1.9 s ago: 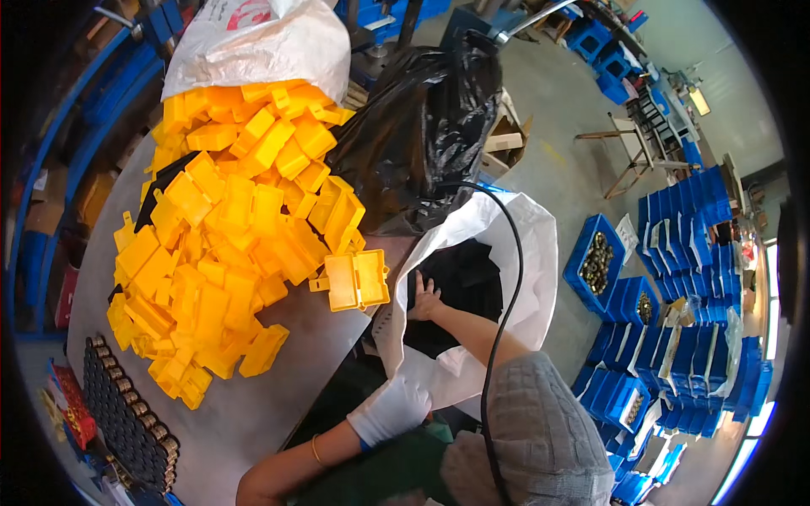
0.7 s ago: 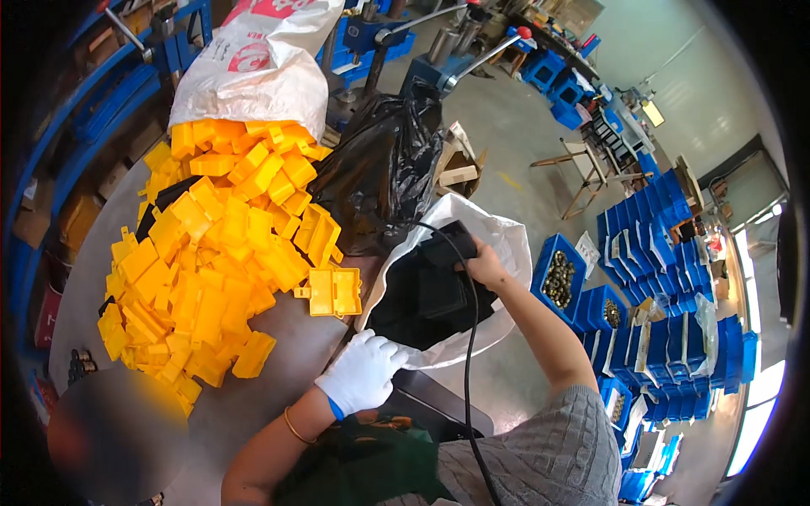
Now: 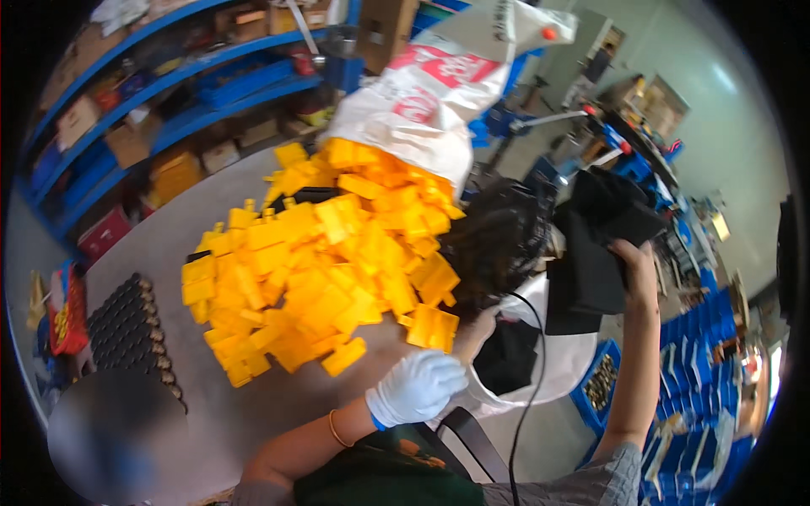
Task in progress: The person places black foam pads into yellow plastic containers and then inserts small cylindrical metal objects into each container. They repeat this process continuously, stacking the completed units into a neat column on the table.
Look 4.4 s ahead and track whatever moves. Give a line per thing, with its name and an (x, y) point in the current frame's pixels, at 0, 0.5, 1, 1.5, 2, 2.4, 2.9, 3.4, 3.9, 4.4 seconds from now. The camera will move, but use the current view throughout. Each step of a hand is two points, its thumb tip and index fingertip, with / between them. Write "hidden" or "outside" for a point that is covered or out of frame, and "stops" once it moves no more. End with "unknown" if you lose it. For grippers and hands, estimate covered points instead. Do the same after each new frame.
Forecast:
white woven sack: (525, 348) (525, 348) (525, 348) (509, 351) (498, 365) (501, 369) (515, 361) (507, 360) (501, 367) (501, 367)
bunch of black foam pads: (595, 247) (316, 242) (339, 235) (329, 229) stops
bunch of black foam pads: hidden hidden hidden hidden hidden hidden (493, 362) (564, 344) (322, 210) (304, 244)
white fabric glove: (418, 387) (266, 243) (296, 230) (442, 377) (396, 391) (394, 395) (431, 378) (429, 378) (241, 325) (221, 287)
left hand: (448, 392)/(460, 377) (318, 242)/(299, 194) (328, 221)/(333, 186) (466, 392)/(472, 379) (422, 389)/(416, 390) (424, 398)/(423, 387) (453, 372)/(462, 348) (458, 379)/(467, 363) (266, 291)/(217, 240) (243, 252)/(229, 231)
right hand: (612, 241)/(607, 225) (310, 205)/(339, 153) (509, 354)/(529, 329) (448, 375)/(469, 348) (449, 365)/(460, 343) (422, 374)/(437, 357) (504, 361)/(506, 348) (572, 350)/(577, 337) (355, 214)/(340, 168) (296, 201)/(300, 125)

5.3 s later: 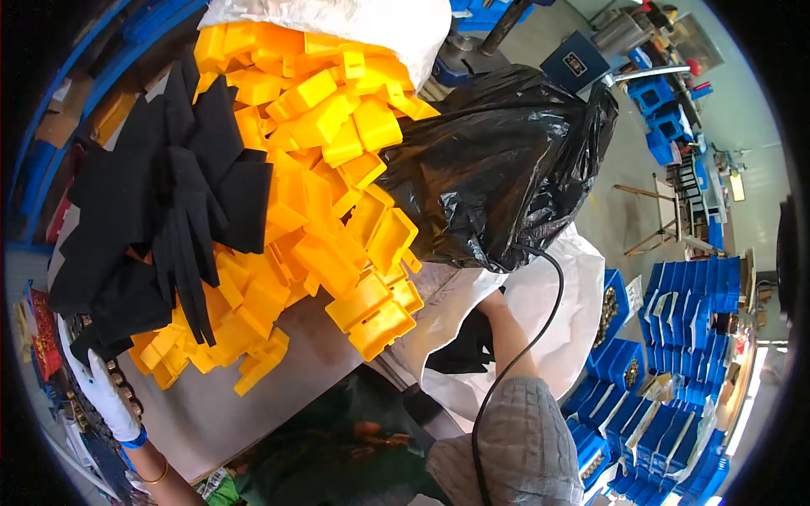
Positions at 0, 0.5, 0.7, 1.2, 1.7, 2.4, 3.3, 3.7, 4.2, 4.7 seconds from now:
small bunch of black foam pads: hidden (520, 292) (611, 310) (241, 68) (239, 60) stops
white fabric glove: (101, 386) (81, 414) (80, 408) (109, 409) (113, 478) (136, 478) (110, 449) (104, 466) (102, 473) (101, 480)
blue rubber glove: hidden hidden hidden (130, 472) (130, 472) (130, 472) (130, 472) (130, 472) hidden (126, 416)
left hand: (82, 348)/(61, 320) (57, 374)/(30, 331) (69, 357)/(39, 328) (116, 371)/(76, 342) unknown
right hand: (470, 301)/(468, 276) (528, 299)/(528, 268) (618, 330)/(632, 288) (241, 112)/(213, 0) (102, 448)/(120, 430) (72, 427)/(88, 419) (67, 417)/(74, 413) (79, 396)/(67, 362) (113, 403)/(115, 398) (123, 415)/(122, 401)

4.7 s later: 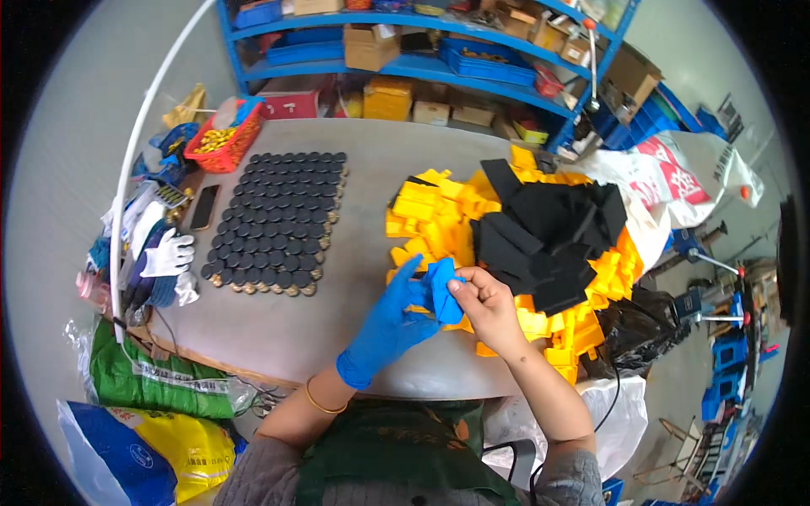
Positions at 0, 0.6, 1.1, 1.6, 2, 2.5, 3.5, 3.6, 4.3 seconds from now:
blue rubber glove: (442, 290) (494, 312) (468, 357) (481, 340) (479, 322) (497, 329) (511, 313) (510, 317) (523, 289)
left hand: (425, 299)/(420, 263) (478, 306)/(482, 287) (464, 346)/(463, 330) (473, 350)/(473, 340) (479, 379)/(486, 369) (491, 390)/(496, 380) (498, 393)/(502, 388) (500, 390)/(504, 384) (535, 372)/(538, 360)
right hand: (449, 287)/(446, 281) (506, 338)/(513, 312) (489, 334)/(487, 326) (480, 363)/(480, 363) (493, 334)/(484, 315) (499, 350)/(493, 345) (506, 356)/(502, 327) (506, 357)/(503, 328) (552, 303)/(531, 279)

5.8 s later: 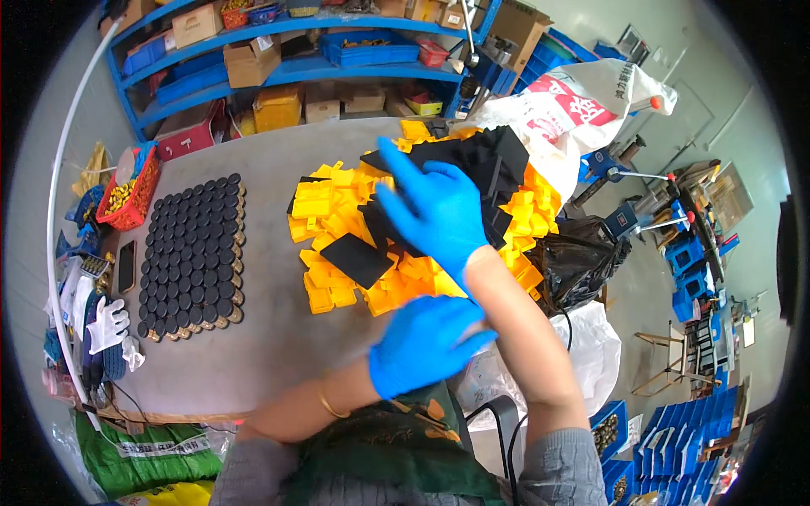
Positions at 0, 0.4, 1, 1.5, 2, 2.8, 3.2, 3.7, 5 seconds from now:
blue rubber glove: (437, 209) (441, 174) (562, 259) (642, 334) (410, 307) (384, 282) (331, 326) (364, 312) (279, 315)
yellow hinged plastic container: (329, 282) (329, 282) (329, 282) (329, 282) (329, 282) (302, 276) (271, 294) (326, 298) (266, 363)
black foam pad: (356, 259) (356, 259) (356, 259) (356, 259) (356, 259) (325, 275) (279, 297) (334, 311) (275, 363)
left hand: (481, 342)/(485, 320) (494, 242)/(467, 228) (481, 234)/(463, 223) (294, 228)/(306, 222) (313, 294)/(306, 275) (295, 245)/(294, 204) (268, 316)/(271, 289) (320, 312)/(322, 291) (254, 367)/(263, 351)
right hand: (390, 195)/(388, 150) (414, 177)/(407, 136) (410, 188)/(412, 149) (629, 293)/(621, 292) (380, 297)/(384, 262) (354, 274)/(354, 248) (298, 310)/(302, 289) (336, 301)/(360, 242) (249, 328)/(236, 305)

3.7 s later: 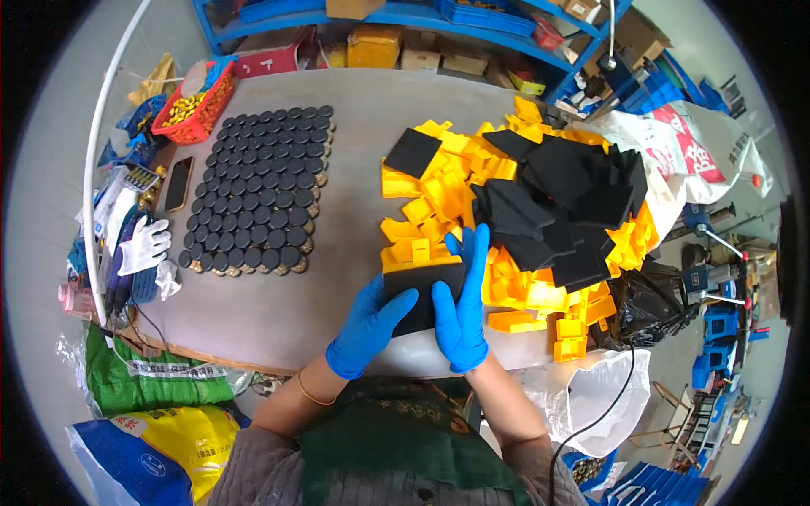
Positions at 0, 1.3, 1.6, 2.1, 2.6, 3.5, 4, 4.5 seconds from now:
bunch of black foam pads: (538, 218) (538, 218) (538, 218) (538, 218) (538, 218) (538, 218) (538, 218) (515, 234)
blue rubber glove: (462, 310) (355, 280) (352, 268) (428, 324) (427, 348) (410, 339) (443, 276) (512, 256)
yellow hinged plastic container: (423, 283) (313, 330) (316, 329) (340, 318) (341, 352) (346, 335) (326, 303) (326, 303)
black foam pad: (424, 296) (331, 326) (332, 325) (362, 303) hidden hidden hidden hidden
metal cylinder with black cap: (292, 259) (292, 259) (315, 260) (365, 330) hidden hidden hidden hidden
yellow hinged plastic container: hidden (404, 267) (404, 267) (404, 267) (404, 267) (404, 267) (400, 241) (380, 243)
left hand: (411, 296)/(416, 271) (310, 328)/(321, 311) (318, 328)/(325, 313) (348, 326)/(361, 301) (344, 328)/(373, 331) (373, 343)/(363, 324) (398, 246)/(400, 239) (372, 253)/(376, 236)
right hand: (433, 288)/(478, 232) (315, 286)/(305, 258) (317, 268)/(319, 246) (390, 335)/(379, 291) (386, 368)/(369, 324) (367, 355)/(360, 321) (407, 272)/(417, 253) (475, 236)/(499, 214)

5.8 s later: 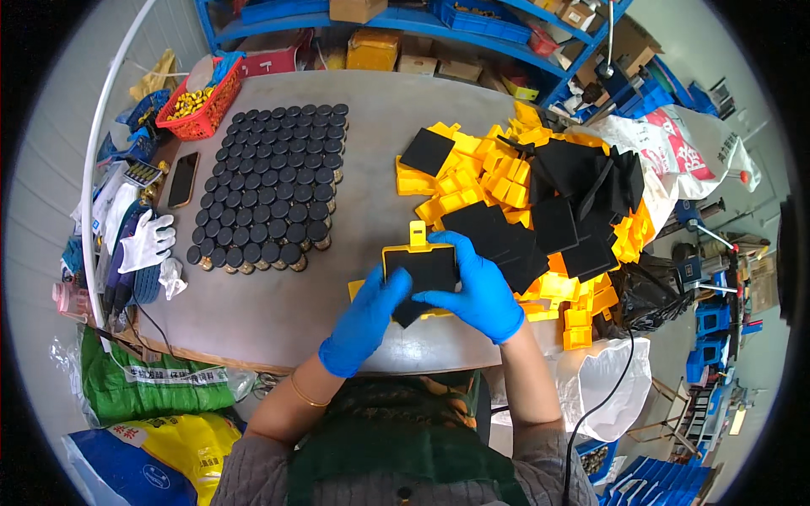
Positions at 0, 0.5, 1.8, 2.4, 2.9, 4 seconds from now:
blue rubber glove: (476, 291) (372, 258) (456, 342) (426, 367) (445, 321) (468, 314)
yellow hinged plastic container: (358, 290) (358, 290) (358, 290) (358, 290) (358, 290) (380, 259)
yellow hinged plastic container: (421, 276) (337, 313) (389, 351) (382, 376) (397, 316) (380, 287)
black foam pad: (419, 281) (338, 314) hidden hidden hidden hidden
yellow hinged plastic container: hidden (421, 263) (421, 263) (421, 263) (421, 263) (438, 264)
left hand: (406, 290)/(408, 263) (327, 317)/(333, 296) (370, 325)/(403, 343) (396, 388)/(393, 380) (362, 324)/(365, 294) (381, 294)/(380, 262)
right hand: (421, 294)/(434, 236) (335, 255)/(327, 231) (415, 369)/(392, 324) (385, 387)/(376, 359) (398, 328)/(399, 284) (437, 293)/(435, 291)

